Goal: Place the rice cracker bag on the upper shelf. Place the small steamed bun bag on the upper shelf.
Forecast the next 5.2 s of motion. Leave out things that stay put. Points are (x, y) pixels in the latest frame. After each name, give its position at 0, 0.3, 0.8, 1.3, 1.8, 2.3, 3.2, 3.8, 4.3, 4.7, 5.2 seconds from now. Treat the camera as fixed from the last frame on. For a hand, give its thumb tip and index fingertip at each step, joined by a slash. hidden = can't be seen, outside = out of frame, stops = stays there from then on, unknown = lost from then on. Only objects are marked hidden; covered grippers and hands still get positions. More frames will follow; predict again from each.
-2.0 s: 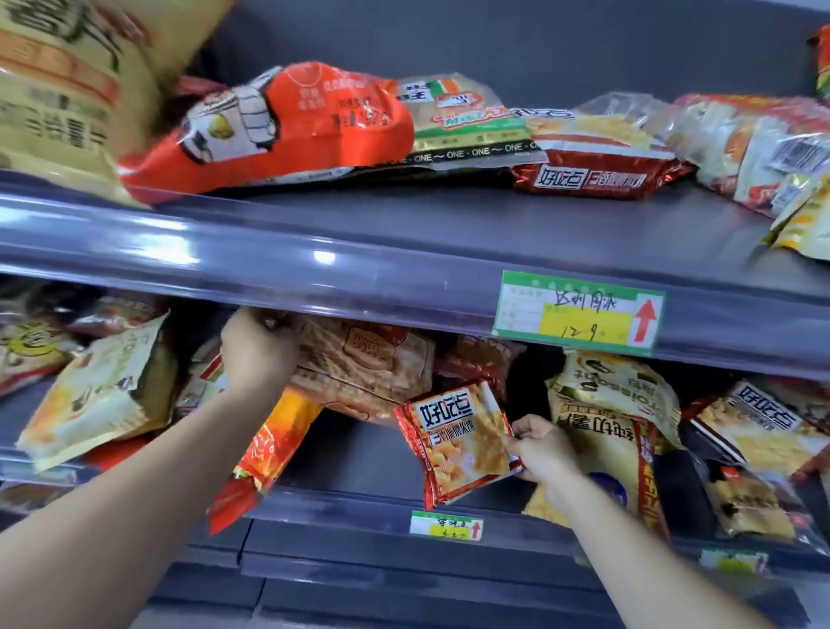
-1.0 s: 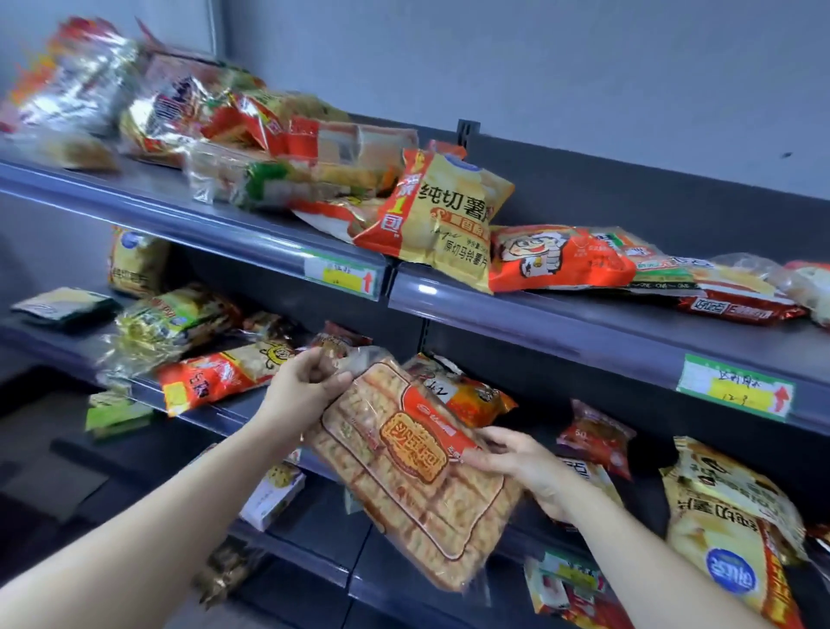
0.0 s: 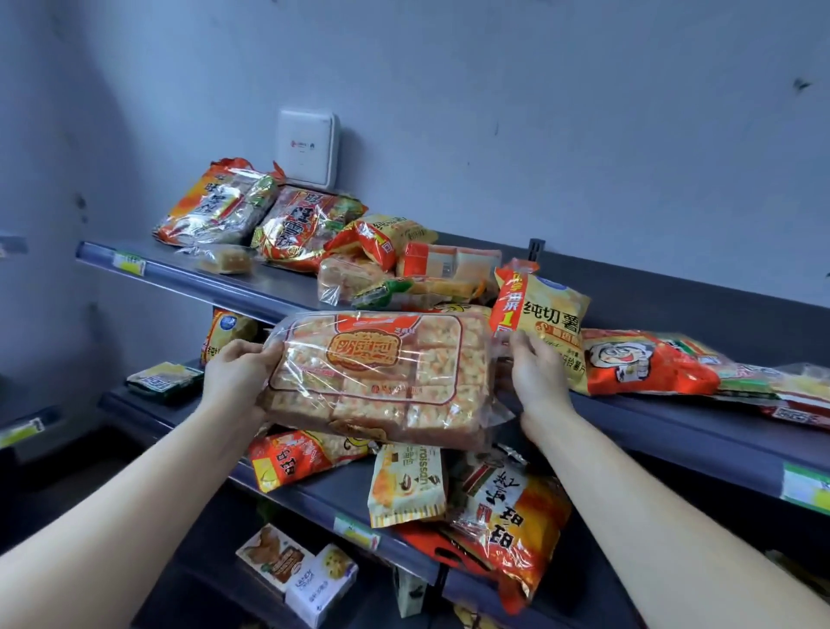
clear sachima pastry pack with red label: (383, 374) (351, 336) (395, 298) (445, 285) (483, 330) (471, 323) stops
yellow potato chip bag: (545, 318) (549, 318) (596, 326) (605, 349) (618, 320) stops
red mini steamed bun bag: hidden hidden (500, 311) (558, 279) (567, 257) (563, 230) (543, 255) (771, 361) outside outside outside
left hand: (283, 341)/(265, 356) (266, 298)/(250, 307) (318, 255)/(310, 262) (365, 257)/(360, 262) (418, 283)/(406, 288) (488, 233)/(482, 260) (507, 265)/(505, 256) (691, 334)/(691, 335) outside outside outside
right hand: (508, 319)/(491, 338) (449, 302)/(451, 302) (539, 305)/(531, 308) (601, 272)/(600, 269) (635, 235)/(633, 239) (629, 218)/(626, 223) (592, 253)/(595, 250) outside outside unknown

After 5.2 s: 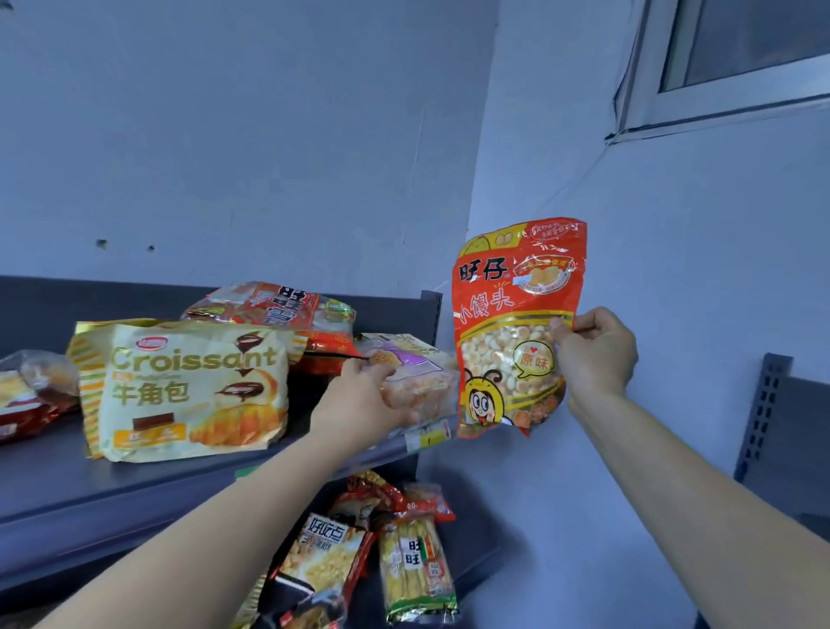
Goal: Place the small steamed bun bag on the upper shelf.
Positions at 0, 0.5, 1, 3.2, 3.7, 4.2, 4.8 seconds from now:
red mini steamed bun bag: (516, 328) (501, 325) (452, 326) (398, 377) hidden hidden hidden
clear sachima pastry pack with purple label: (412, 374) (432, 362) (391, 300) outside hidden hidden hidden
left hand: (419, 412)/(393, 367) (389, 349)/(394, 351) (313, 248)/(310, 263) unknown
right hand: (556, 317)/(574, 335) (539, 315)/(548, 325) (491, 314)/(502, 321) outside unknown

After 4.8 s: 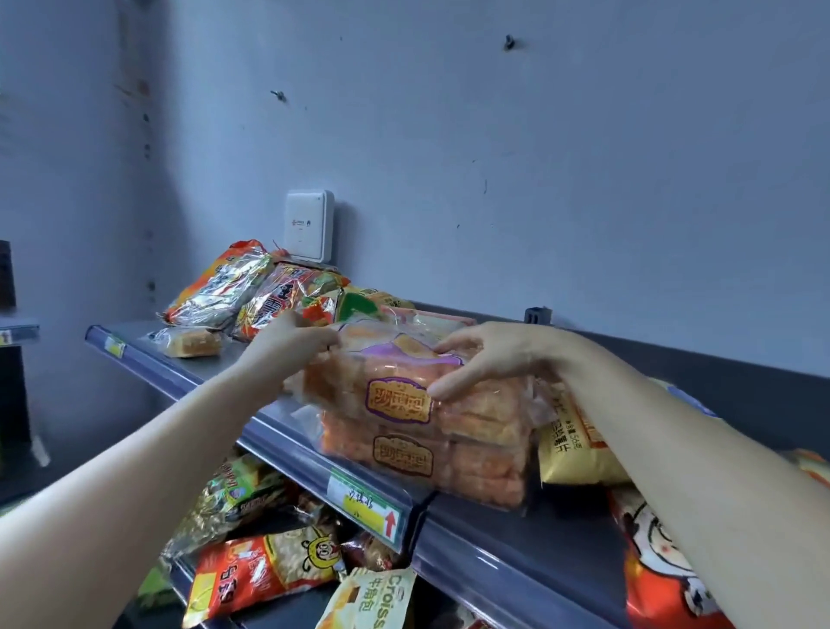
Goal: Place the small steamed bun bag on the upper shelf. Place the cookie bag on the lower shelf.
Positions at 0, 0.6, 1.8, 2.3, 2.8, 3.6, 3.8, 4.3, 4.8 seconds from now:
narrow green and orange rice cracker pack: (376, 311) (395, 314) (330, 319) (157, 538) (151, 610) (281, 620) (311, 604) (325, 600) (325, 598)
pale yellow croissant bag: (370, 602) (370, 602) (370, 602) (370, 602) (370, 602) outside (393, 616) (397, 618) (383, 580)
left hand: (339, 337)/(320, 330) (342, 296)/(347, 287) (255, 340)/(264, 343) (97, 610)/(105, 603) (112, 610)/(125, 615) (257, 627)/(252, 610) (284, 617)/(278, 599) (298, 606)/(293, 580) (325, 592)/(310, 552)
right hand: (427, 390)/(425, 348) (431, 395)/(429, 355) (362, 337)/(369, 323) (178, 557)/(187, 554) (180, 625)/(184, 613) (411, 623)/(409, 628) (433, 550)/(431, 574) (431, 595)/(426, 608) (430, 565)/(428, 569)

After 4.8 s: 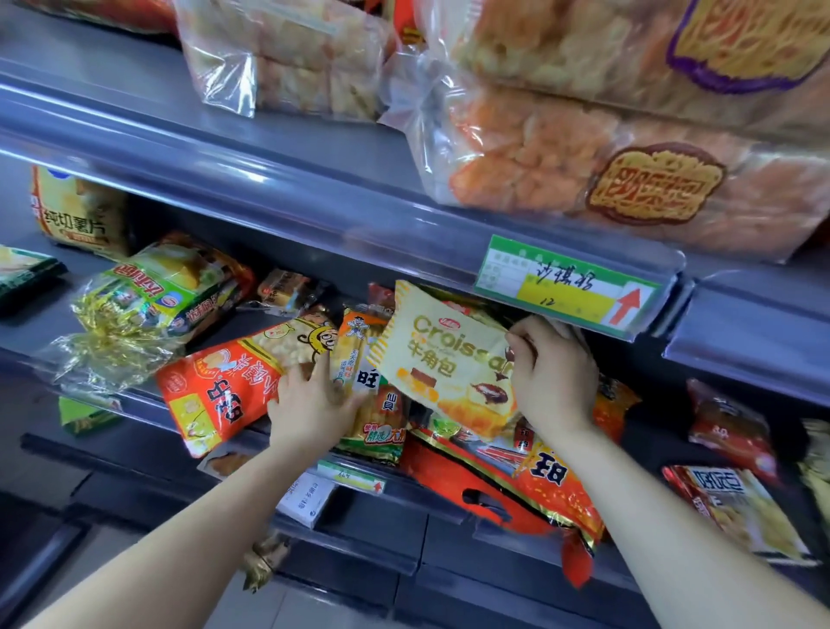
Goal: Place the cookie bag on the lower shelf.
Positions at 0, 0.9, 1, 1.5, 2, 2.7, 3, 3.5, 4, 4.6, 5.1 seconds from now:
narrow green and orange rice cracker pack: (370, 386) (365, 366) stops
pale yellow croissant bag: (447, 358) (766, 555) outside hidden hidden hidden hidden hidden outside hidden hidden
left hand: (371, 382)/(324, 347) (642, 498)/(620, 477) (738, 545)/(698, 512) outside outside outside outside outside outside unknown
right hand: (520, 335)/(515, 339) outside outside unknown

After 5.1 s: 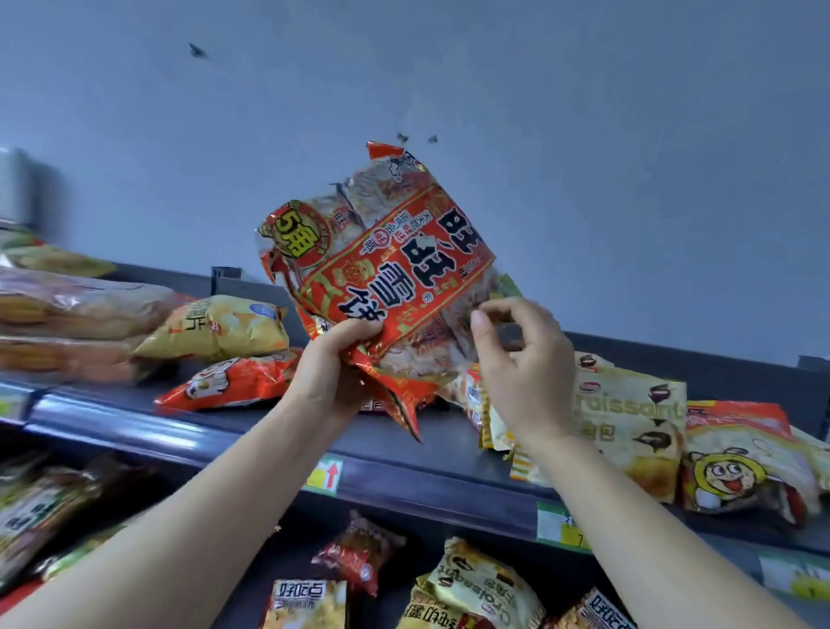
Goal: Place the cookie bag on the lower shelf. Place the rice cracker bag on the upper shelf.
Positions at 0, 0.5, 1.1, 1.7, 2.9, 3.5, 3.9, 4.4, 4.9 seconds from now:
large red snow rice cracker bag: (383, 279) (171, 284) outside outside outside outside outside stops
left hand: (391, 333)/(389, 323) (123, 360)/(173, 340) outside outside outside outside outside outside outside
right hand: (479, 308)/(479, 310) (222, 336)/(251, 315) (0, 258)/(36, 245) outside outside outside outside outside outside

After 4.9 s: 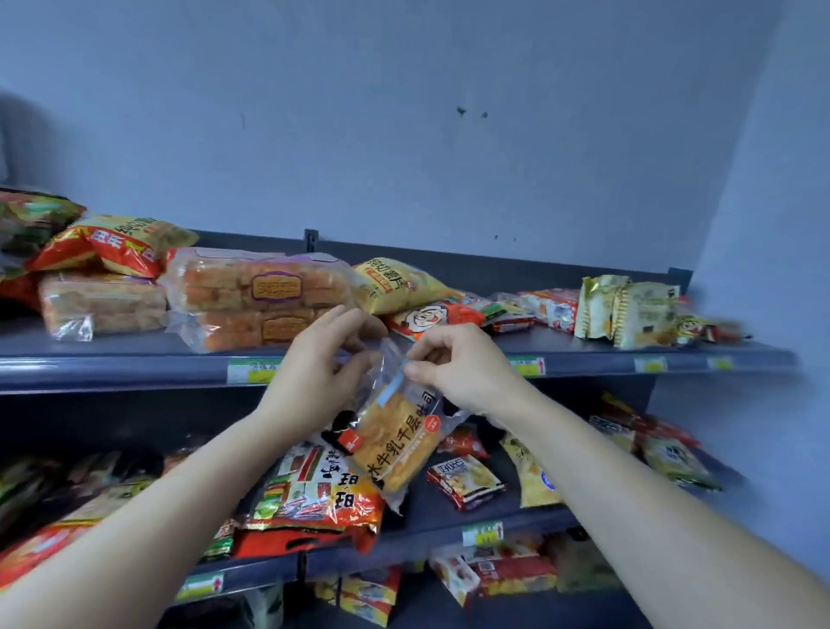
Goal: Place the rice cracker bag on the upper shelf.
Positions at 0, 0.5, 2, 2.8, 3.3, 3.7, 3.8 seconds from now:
small clear packet of layered toast: (392, 428) (610, 449) (608, 457) (604, 451) (600, 447) hidden hidden
yellow potato chip bag with red stripe: (534, 473) (534, 473) (560, 459) (567, 448) (537, 460) (474, 480) (449, 492)
left hand: (376, 356)/(389, 339) (544, 452)/(535, 436) (591, 433)/(577, 437) (532, 411)/(522, 415) (518, 407)/(512, 417) (480, 438)/(461, 457) (476, 463)/(431, 479)
right hand: (401, 368)/(406, 368) (636, 427)/(639, 428) (618, 446)/(617, 445) (600, 418)/(578, 426) (559, 409)/(554, 408) (491, 419)/(497, 427) (467, 425)/(475, 435)

